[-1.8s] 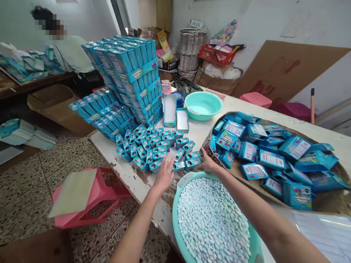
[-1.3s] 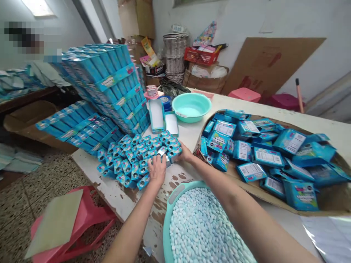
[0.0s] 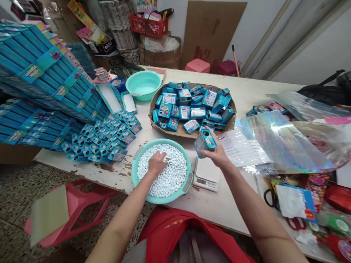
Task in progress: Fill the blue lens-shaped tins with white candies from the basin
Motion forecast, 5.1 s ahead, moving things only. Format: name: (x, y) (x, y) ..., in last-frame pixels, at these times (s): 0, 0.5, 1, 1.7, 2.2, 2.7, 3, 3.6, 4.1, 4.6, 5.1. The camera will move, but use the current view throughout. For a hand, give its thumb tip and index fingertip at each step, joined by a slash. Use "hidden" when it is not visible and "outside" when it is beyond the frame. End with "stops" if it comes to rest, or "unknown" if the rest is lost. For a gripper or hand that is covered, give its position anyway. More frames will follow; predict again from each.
blue candy tin: (206, 141) (185, 166) (172, 168) (172, 165) (169, 164) (169, 163) (179, 165) (177, 170) (171, 167) (170, 167) (168, 165)
left hand: (166, 159)/(166, 155) (158, 155)/(159, 156) (159, 149)/(158, 149) (164, 144)/(162, 147) (160, 143)/(159, 147) (153, 142)/(159, 152) (165, 155)/(165, 155) (163, 153)/(164, 156) (159, 146)/(160, 152) (159, 144)/(160, 150) (158, 145)/(160, 149)
right hand: (199, 149)/(204, 128) (181, 174)/(183, 163) (169, 173)/(169, 164) (171, 169)/(170, 162) (168, 167)/(169, 160) (167, 168)/(169, 160) (178, 169)/(181, 161) (175, 176)/(178, 168) (168, 171)/(170, 164) (168, 169)/(169, 162) (168, 169)/(168, 162)

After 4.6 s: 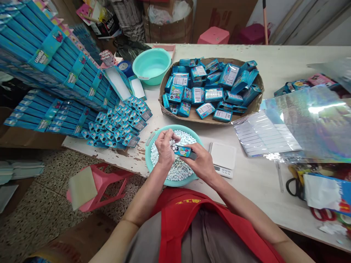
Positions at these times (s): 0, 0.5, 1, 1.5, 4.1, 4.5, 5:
blue candy tin: (183, 151) (181, 149) (183, 149) (197, 154) (225, 150) stops
blue candy tin: (185, 109) (185, 109) (185, 109) (185, 109) hidden (208, 126) (194, 167)
left hand: (171, 127)/(173, 134) (171, 128)/(172, 133) (176, 128)/(177, 133) (185, 143)/(183, 144) unknown
right hand: (182, 153)/(183, 146) (181, 153)/(181, 146) (182, 153)/(183, 145) (198, 157)/(201, 150) (232, 148)/(238, 141) (203, 141)/(217, 124) (188, 173)/(189, 162)

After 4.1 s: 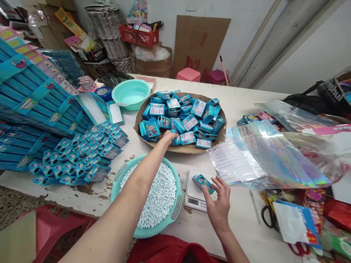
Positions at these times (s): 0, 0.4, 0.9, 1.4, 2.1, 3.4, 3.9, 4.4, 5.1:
blue candy tin: hidden (179, 165) (164, 222) (164, 209) (146, 202) (150, 200) (152, 199) (165, 199) (151, 201)
right hand: (206, 186)/(211, 178) (174, 183)/(189, 161) (158, 227)/(161, 208) (163, 205)/(169, 196) (151, 198)/(152, 189) (152, 196)/(154, 186) (155, 200)/(158, 189) (165, 199)/(170, 188) (152, 199)/(154, 190)

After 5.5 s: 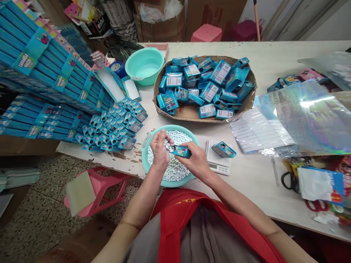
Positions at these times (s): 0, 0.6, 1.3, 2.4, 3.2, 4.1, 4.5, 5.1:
blue candy tin: (224, 150) (224, 150) (224, 150) (224, 150) (194, 148) (208, 147) (226, 151) (227, 150)
blue candy tin: (180, 151) (179, 152) (209, 165) (246, 170) (251, 174) stops
left hand: (165, 129)/(166, 138) (171, 127)/(168, 134) (172, 134)/(170, 139) (179, 140)/(179, 141) (181, 136)/(185, 137) (194, 136)/(195, 138) (181, 136)/(182, 137) (184, 140)/(184, 137)
right hand: (177, 155)/(179, 147) (177, 155)/(177, 148) (209, 170)/(214, 160) (238, 165)/(257, 157) (197, 151)/(194, 145) (210, 149)/(211, 143) (225, 152)/(230, 148) (262, 168)/(265, 166)

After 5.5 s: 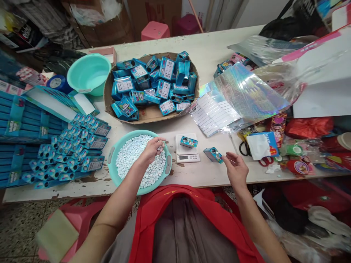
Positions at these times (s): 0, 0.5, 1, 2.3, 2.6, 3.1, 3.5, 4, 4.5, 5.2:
blue candy tin: (189, 142) (190, 141) (118, 128) (101, 149) stops
blue candy tin: (213, 155) (214, 154) (212, 150) (192, 143) (192, 143) (192, 143) (192, 143) (192, 143) (179, 142) (159, 143)
left hand: (166, 141)/(165, 140) (186, 146)/(184, 142) (112, 139)/(112, 139) (186, 140)/(188, 141) (187, 138)/(191, 138) (186, 138)/(191, 137) (168, 132)/(169, 132) (174, 137)/(176, 137) (155, 132)/(164, 134) (144, 148)/(140, 138)
right hand: (223, 156)/(227, 153) (214, 155)/(215, 151) (209, 151)/(214, 146) (213, 152)/(216, 148) (215, 153)/(217, 149) (214, 152)/(216, 148) (215, 153)/(218, 150) (210, 151)/(212, 148) (179, 145)/(180, 138) (159, 148)/(160, 141)

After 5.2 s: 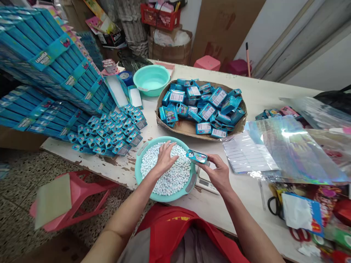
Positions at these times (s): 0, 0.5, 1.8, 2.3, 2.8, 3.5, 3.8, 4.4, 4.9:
blue candy tin: (197, 157) (120, 150) (126, 151) stops
blue candy tin: (203, 129) (201, 129) (219, 150) (187, 168) (177, 167) (176, 162) stops
left hand: (180, 155)/(179, 144) (122, 156)/(119, 151) (169, 152)/(168, 153) (163, 147)/(164, 150) (164, 144)/(164, 148) (166, 142)/(164, 146) (165, 140)/(167, 149) (165, 138)/(167, 146) (166, 137)/(168, 145)
right hand: (199, 162)/(201, 156) (190, 120)/(197, 115) (233, 147)/(217, 139) (184, 172)/(186, 162) (174, 171)/(174, 164) (172, 167)/(174, 159) stops

